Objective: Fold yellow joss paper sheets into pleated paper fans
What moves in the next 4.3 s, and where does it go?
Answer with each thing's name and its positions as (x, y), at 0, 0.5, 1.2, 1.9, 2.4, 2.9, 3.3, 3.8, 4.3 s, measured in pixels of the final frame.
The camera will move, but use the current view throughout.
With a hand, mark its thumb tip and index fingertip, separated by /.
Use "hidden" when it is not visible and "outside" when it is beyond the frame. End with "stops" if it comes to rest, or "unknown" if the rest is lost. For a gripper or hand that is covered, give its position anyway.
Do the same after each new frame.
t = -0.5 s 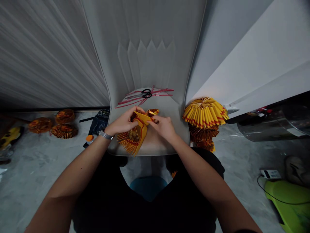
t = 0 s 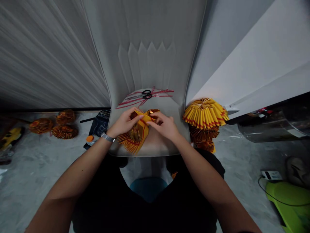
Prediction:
small gold foil paper piece: (153, 113) (153, 119) (154, 118) (155, 121) (156, 118) (155, 117) (155, 117) (157, 118) (158, 121)
left hand: (145, 116)/(143, 115) (145, 119)/(144, 119) (147, 122)/(147, 122) (149, 124)/(148, 123) (148, 121)/(148, 121) (147, 124)/(149, 123) stops
right hand: (148, 121)/(150, 117) (160, 121)/(155, 117) (152, 122)/(153, 121) (157, 123)/(152, 122) (155, 121)/(154, 117) (157, 124)/(156, 124) (153, 126)/(155, 124) (163, 123)/(157, 119) (161, 123)/(157, 116)

